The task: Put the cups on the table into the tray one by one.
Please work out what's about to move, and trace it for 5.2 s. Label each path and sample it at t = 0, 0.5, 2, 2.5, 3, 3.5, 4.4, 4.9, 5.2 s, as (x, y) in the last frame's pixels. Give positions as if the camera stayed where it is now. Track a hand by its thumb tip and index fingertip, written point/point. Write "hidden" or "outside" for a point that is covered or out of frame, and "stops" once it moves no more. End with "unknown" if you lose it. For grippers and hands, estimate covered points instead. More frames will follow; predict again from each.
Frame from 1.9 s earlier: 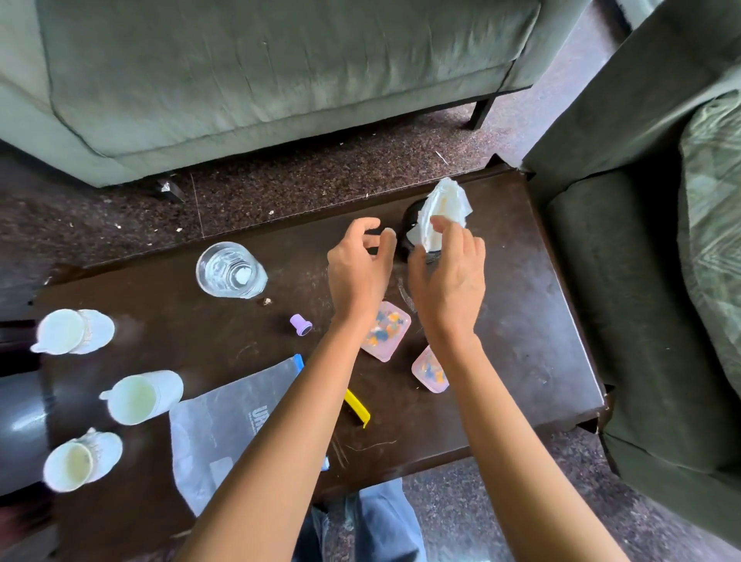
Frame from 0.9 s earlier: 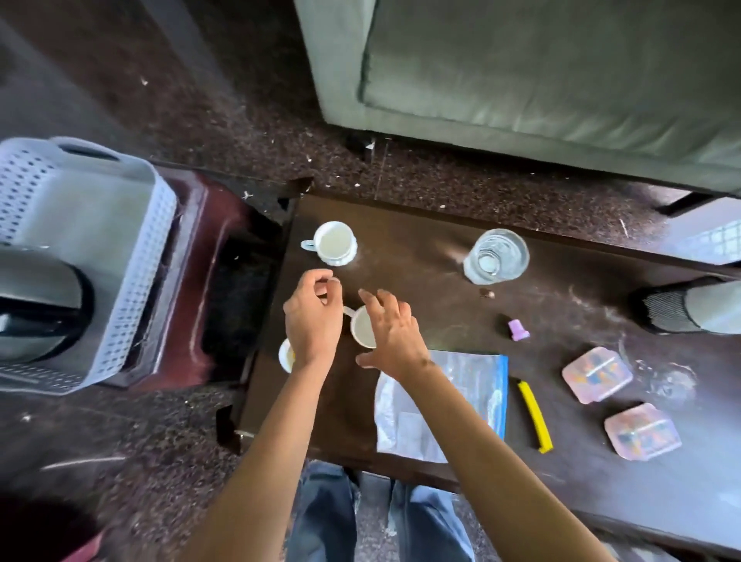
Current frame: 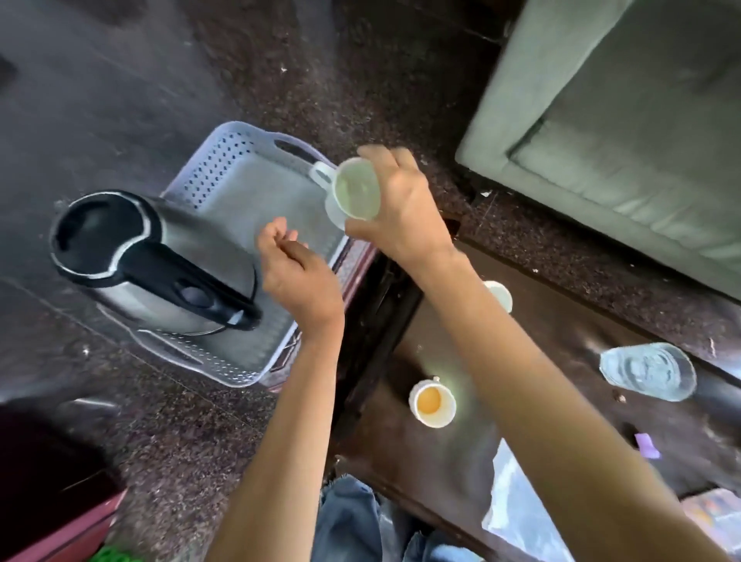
tall smooth white mug: (354, 191) (245, 166) stops
small white cup: (498, 298) hidden (487, 300) (345, 173) (288, 188) stops
white cup with tea: (433, 403) (433, 403) (433, 403) (433, 403) (433, 403) (433, 403) (430, 406) (378, 247) (325, 198)
left hand: (283, 241)/(282, 224) (267, 240)/(254, 226) (403, 310)/(407, 294) (294, 228)/(290, 211) (277, 245)/(273, 232) (295, 248)/(292, 230) (367, 398)/(362, 374) (315, 290)/(310, 272) (294, 249)/(289, 234)
right hand: (352, 231)/(365, 159) (250, 186)/(241, 131) (466, 304)/(505, 285) (333, 204)/(346, 148) (294, 203)/(284, 156) (315, 201)/(324, 151) (441, 427)/(426, 381) (374, 277)/(385, 217) (326, 225)/(326, 169)

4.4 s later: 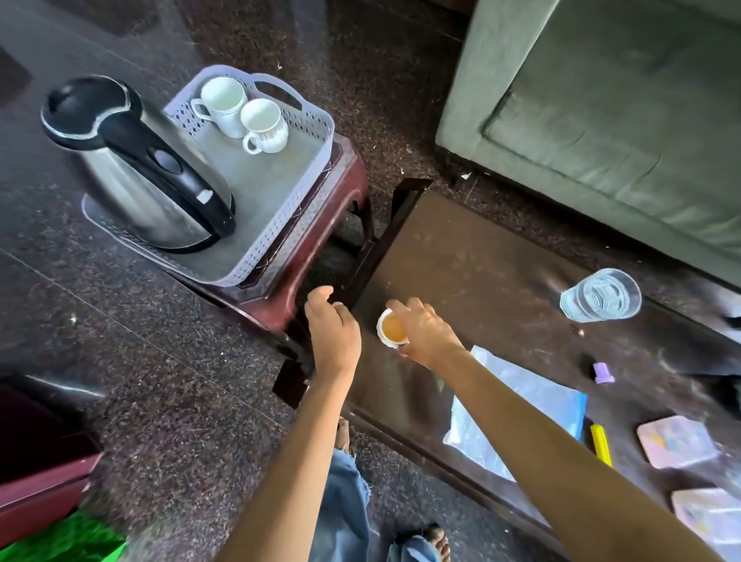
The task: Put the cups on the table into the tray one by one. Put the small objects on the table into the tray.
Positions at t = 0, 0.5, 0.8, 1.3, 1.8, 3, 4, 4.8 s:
white cup with tea: (394, 328) (337, 154) (294, 120) (294, 141) stops
yellow stick clip: (601, 446) hidden hidden hidden hidden (595, 443) (310, 138) (225, 161)
left hand: (331, 306)/(328, 288) (280, 191)/(277, 178) (264, 163)/(261, 153) (264, 167)/(264, 158) (330, 167)/(327, 150) (594, 418)/(592, 399) (289, 214)/(285, 199) (274, 203)/(268, 196)
right hand: (404, 348)/(391, 306) (334, 183)/(344, 129) (295, 145)/(296, 96) (308, 145)/(294, 116) (367, 155)/(382, 111) (608, 466)/(616, 464) (330, 161)/(331, 161) (247, 145)/(234, 133)

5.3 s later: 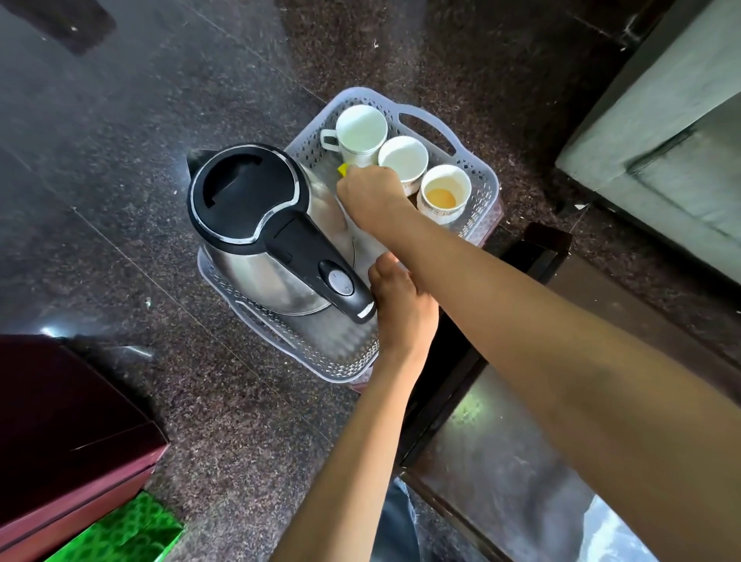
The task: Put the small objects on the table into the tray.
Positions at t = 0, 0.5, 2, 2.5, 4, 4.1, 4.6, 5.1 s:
yellow stick clip: (344, 172) (355, 184) stops
small purple cap: hidden hidden hidden (497, 226) (324, 171) stops
left hand: (418, 269)/(404, 265) (417, 269)/(414, 248) (651, 516)/(652, 489) (459, 329)/(461, 308) (497, 284)/(495, 260) (548, 311)/(545, 287) outside outside
right hand: (364, 183)/(352, 182) (413, 214)/(407, 190) (727, 497)/(718, 484) (500, 249)/(496, 231) (517, 144)/(532, 122) (595, 178)/(611, 157) outside outside

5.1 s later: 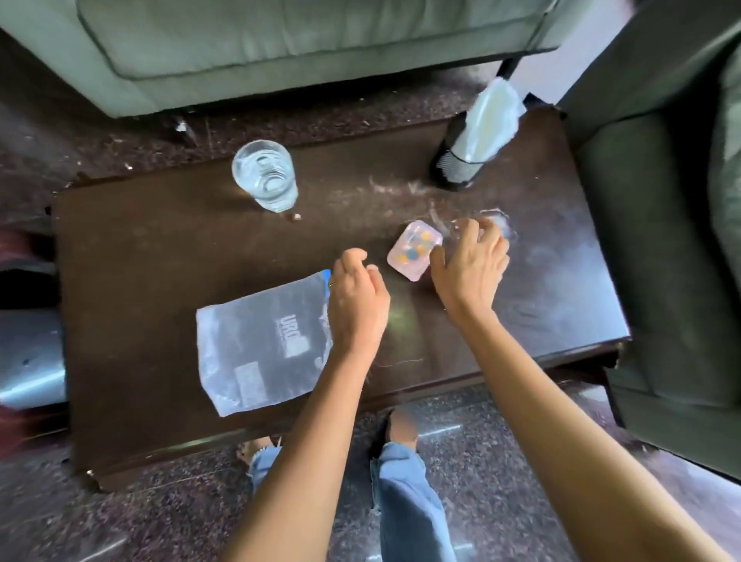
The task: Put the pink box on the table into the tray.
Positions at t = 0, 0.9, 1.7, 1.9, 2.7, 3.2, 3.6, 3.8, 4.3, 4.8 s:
pink lidded box: (415, 249) (421, 242) (396, 242) (392, 241) (374, 247) (194, 223) outside outside outside outside
left hand: (366, 265)/(361, 255) (431, 271)/(414, 226) (381, 253)/(366, 240) (376, 265)/(375, 217) (312, 250)/(314, 214) (118, 285)/(95, 258) outside outside outside outside
right hand: (443, 248)/(465, 230) (451, 278)/(488, 265) (450, 285)/(493, 262) (441, 279)/(473, 253) (359, 269)/(402, 227) (175, 245)/(217, 208) outside outside outside outside

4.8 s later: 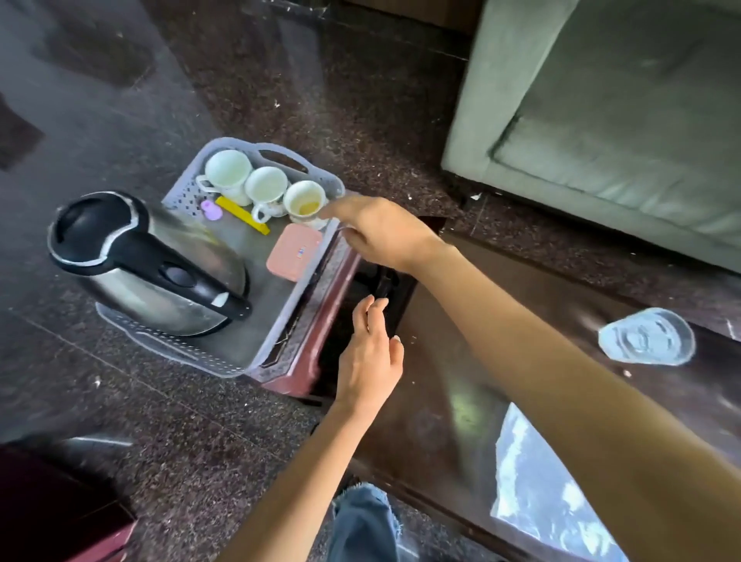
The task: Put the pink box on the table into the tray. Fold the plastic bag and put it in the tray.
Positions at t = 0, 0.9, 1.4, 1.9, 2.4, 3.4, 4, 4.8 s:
pink lidded box: hidden outside outside (552, 298) (295, 229) (289, 244) stops
clear zip bag with blue seal: (546, 492) (546, 492) (546, 492) (546, 492) (546, 492) (546, 492) (546, 492) (563, 482)
left hand: (394, 337)/(384, 303) (699, 528)/(702, 492) (675, 504)/(679, 472) (490, 365)/(486, 334) (345, 301)/(332, 277) (379, 338)/(372, 311) (529, 449)/(522, 413) (523, 469)/(497, 428)
right hand: (347, 226)/(325, 211) outside outside (544, 338)/(573, 287) (327, 229)/(288, 204) (328, 234)/(278, 200) (562, 441)/(566, 409) (571, 475)/(589, 446)

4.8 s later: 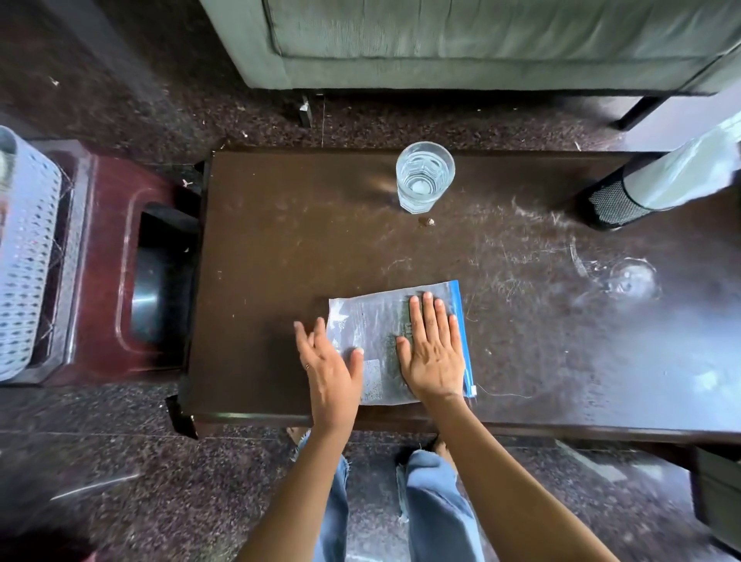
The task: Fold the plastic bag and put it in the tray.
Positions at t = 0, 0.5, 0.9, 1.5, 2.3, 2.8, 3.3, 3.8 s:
clear zip bag with blue seal: (391, 344) (423, 334) (427, 331) (438, 333) (363, 304) (98, 260) outside outside
left hand: (357, 350)/(322, 323) (422, 347)/(393, 313) (450, 343)/(430, 312) (441, 357)/(424, 319) (347, 296)/(349, 295) (107, 265)/(109, 258) outside outside
right hand: (405, 335)/(421, 303) (414, 336)/(424, 303) (465, 316)/(449, 303) (462, 338)/(474, 319) (395, 260)/(396, 288) (141, 187)/(152, 212) outside outside

